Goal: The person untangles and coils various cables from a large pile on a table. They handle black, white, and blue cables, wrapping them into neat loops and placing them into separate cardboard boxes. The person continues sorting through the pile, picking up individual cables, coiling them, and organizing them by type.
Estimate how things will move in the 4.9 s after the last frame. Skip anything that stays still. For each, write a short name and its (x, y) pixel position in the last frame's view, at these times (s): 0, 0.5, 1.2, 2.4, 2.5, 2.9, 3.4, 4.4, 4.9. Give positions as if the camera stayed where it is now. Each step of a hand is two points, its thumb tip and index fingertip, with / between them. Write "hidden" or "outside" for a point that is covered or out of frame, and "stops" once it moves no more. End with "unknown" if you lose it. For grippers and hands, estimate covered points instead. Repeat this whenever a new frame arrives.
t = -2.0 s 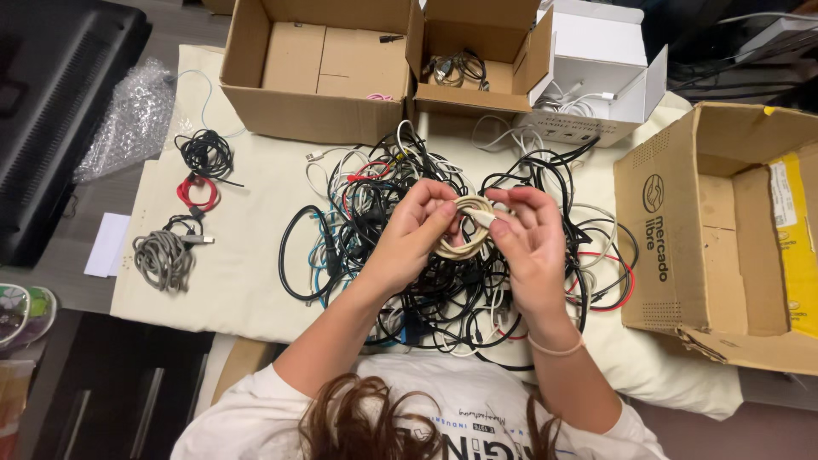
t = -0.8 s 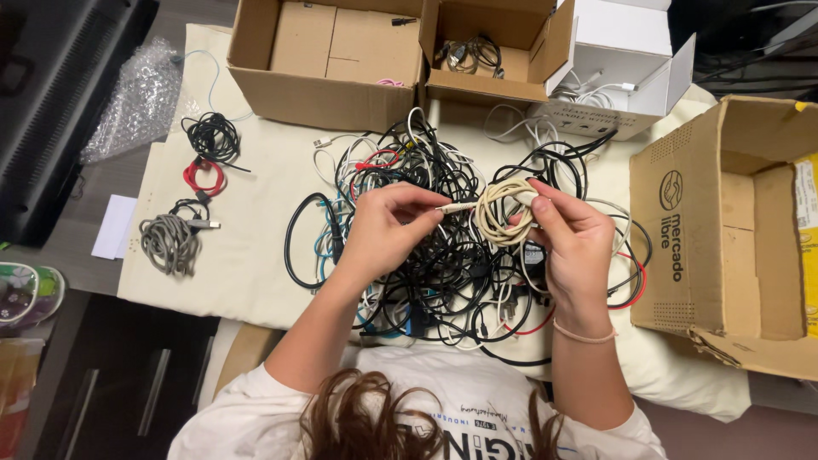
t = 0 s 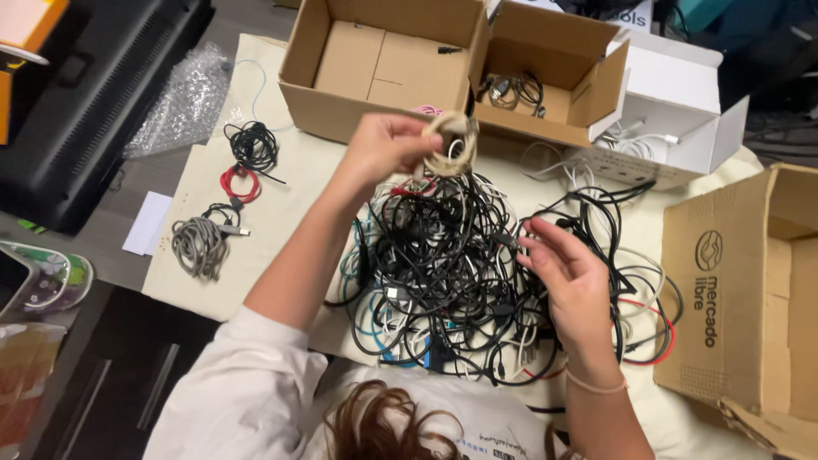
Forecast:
beige coiled cable: (450, 143) (439, 97) (432, 97) stops
long black cable: hidden hidden hidden hidden (511, 255) (625, 247) (757, 248) (556, 269) (748, 277)
left hand: (449, 145)/(440, 136) (434, 92)/(424, 91) (449, 63)/(441, 52) (420, 272)/(434, 254) (429, 269)/(434, 246) (440, 258)/(429, 236) (391, 220)/(372, 177) (515, 288)/(524, 286) (476, 279)/(484, 269)
right hand: (533, 250)/(537, 222) (535, 248)/(529, 234) (551, 255)/(551, 235) (484, 247)/(486, 249) (498, 242)/(498, 249) (678, 258)/(672, 260) outside (556, 253)/(548, 261) outside

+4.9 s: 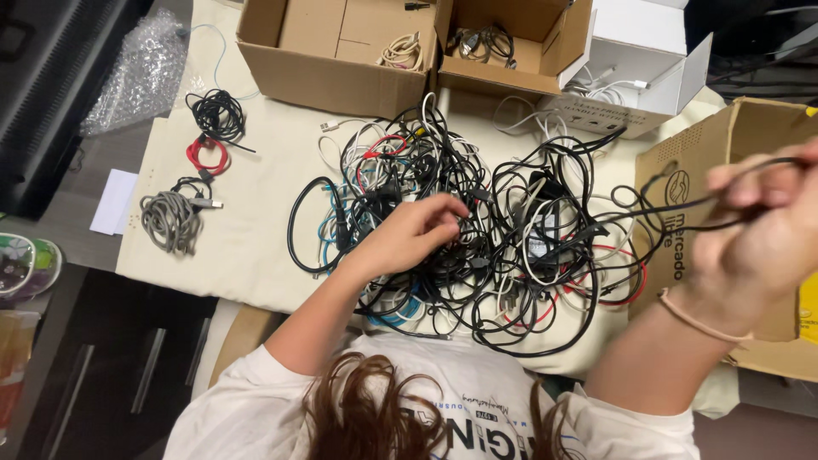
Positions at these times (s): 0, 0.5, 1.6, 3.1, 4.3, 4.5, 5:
long black cable: (716, 198) (632, 166) (495, 239) (511, 215) (503, 246) (499, 236) (547, 215)
left hand: (457, 226)/(465, 217) (478, 237)/(476, 246) (492, 236)/(488, 272) (484, 217)/(469, 269) (473, 248)/(429, 259) (469, 220)/(426, 240) (445, 150)/(430, 181)
right hand: (811, 157)/(784, 173) (664, 118)/(644, 138) (495, 250)/(508, 249) (545, 185)/(538, 180) (533, 256)/(537, 235) (523, 254)/(528, 230) (633, 265)/(608, 271)

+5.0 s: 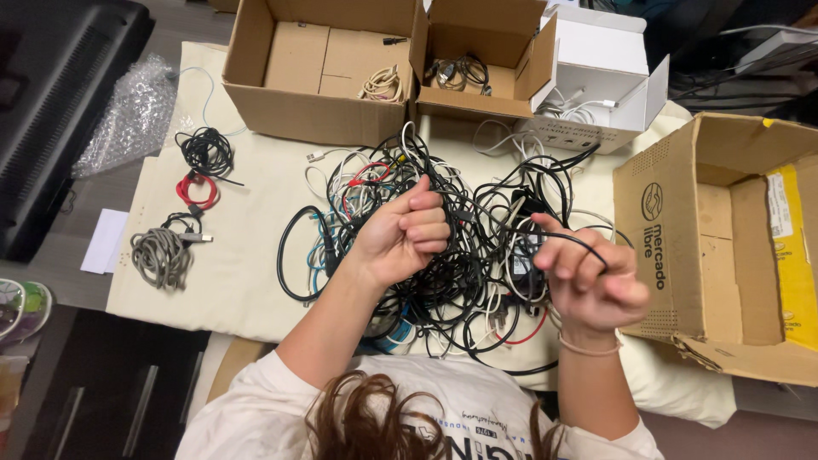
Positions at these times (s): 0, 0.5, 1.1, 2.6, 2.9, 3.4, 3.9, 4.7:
long black cable: (524, 234) (565, 228) (473, 233) (343, 155) (452, 221) (411, 206) (464, 229) (399, 226)
left hand: (425, 177)/(411, 207) (353, 151)/(341, 171) (453, 214)/(460, 239) (358, 150)/(376, 117) (466, 216)/(449, 250) (394, 191)/(418, 238) (480, 241)/(488, 250) (388, 211)/(371, 255)
right hand: (607, 278)/(586, 285) (677, 226)/(647, 260) (491, 228)/(465, 233) (512, 271)/(502, 276) (586, 256)/(590, 265) (520, 249)/(512, 257) (472, 336)/(516, 324) (681, 211)/(644, 245)

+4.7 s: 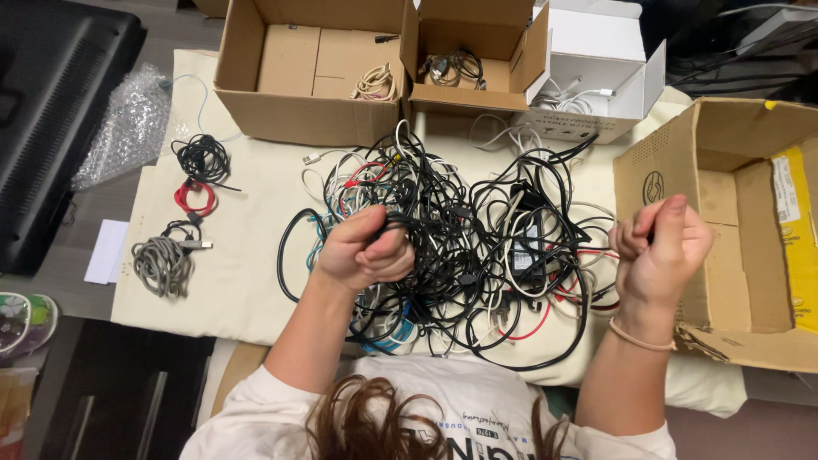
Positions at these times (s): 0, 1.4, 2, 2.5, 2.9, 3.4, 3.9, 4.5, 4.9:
long black cable: (394, 225) (462, 201) (497, 264) (474, 270) (469, 257) (462, 267) (454, 279) (472, 277) (468, 271)
left hand: (380, 210)/(366, 255) (462, 194)/(499, 188) (512, 281)/(483, 285) (493, 303)/(447, 307) (491, 241)/(463, 288) (478, 248)/(468, 301) (476, 253)/(454, 308) (491, 253)/(463, 302) (485, 237)/(463, 265)
right hand: (681, 198)/(644, 234) (517, 234)/(519, 241) (514, 323)/(520, 322) (494, 279)/(474, 254) (481, 261)/(480, 256) (482, 269)/(481, 255) (466, 284)/(468, 266) (479, 277)/(483, 268) (472, 281)/(469, 266)

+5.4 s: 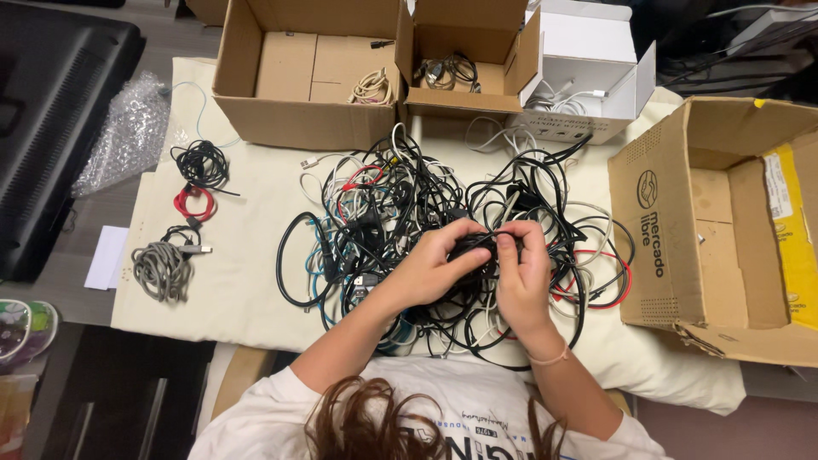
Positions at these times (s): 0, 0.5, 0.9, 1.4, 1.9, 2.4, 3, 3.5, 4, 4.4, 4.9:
long black cable: (473, 249) (461, 238) (456, 240) (464, 243) (465, 237) (453, 221) (429, 204) (438, 212) (440, 220) (442, 222) (448, 220)
left hand: (487, 256)/(487, 237) (465, 224)/(470, 218) (466, 237)/(466, 229) (463, 218)/(472, 224) (476, 222)/(464, 222) (473, 219)/(447, 213) (424, 181)/(427, 205) (435, 190)/(442, 215) (432, 188)/(443, 212) (430, 191)/(439, 210) (437, 197)/(447, 204)
right hand: (506, 234)/(500, 233) (504, 241)/(489, 214) (533, 242)/(508, 230) (478, 236)/(477, 223) (455, 257)/(472, 223) (472, 236)/(479, 238) (465, 256)/(466, 236) (479, 231)/(479, 223) (469, 234)/(475, 230) (474, 232)/(474, 220) (453, 235)/(468, 204)

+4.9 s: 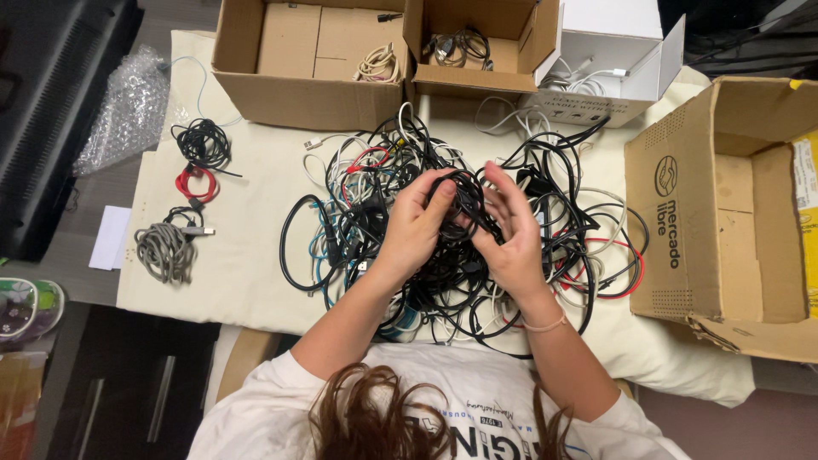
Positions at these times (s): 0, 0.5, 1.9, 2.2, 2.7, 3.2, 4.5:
long black cable: (458, 204) (467, 213) (446, 195) (426, 195) (422, 203) (329, 191) (194, 142)
left hand: (447, 180)/(458, 188) (487, 215)/(461, 195) (426, 191)/(430, 178) (423, 200)/(416, 187) (421, 205)/(413, 188) (339, 197)/(332, 186) (206, 148)/(177, 150)
right hand: (463, 220)/(479, 188) (459, 226)/(471, 203) (485, 217)/(482, 200) (472, 201)/(468, 193) (475, 210)/(471, 197) (460, 214)/(452, 203) (462, 244)/(455, 237)

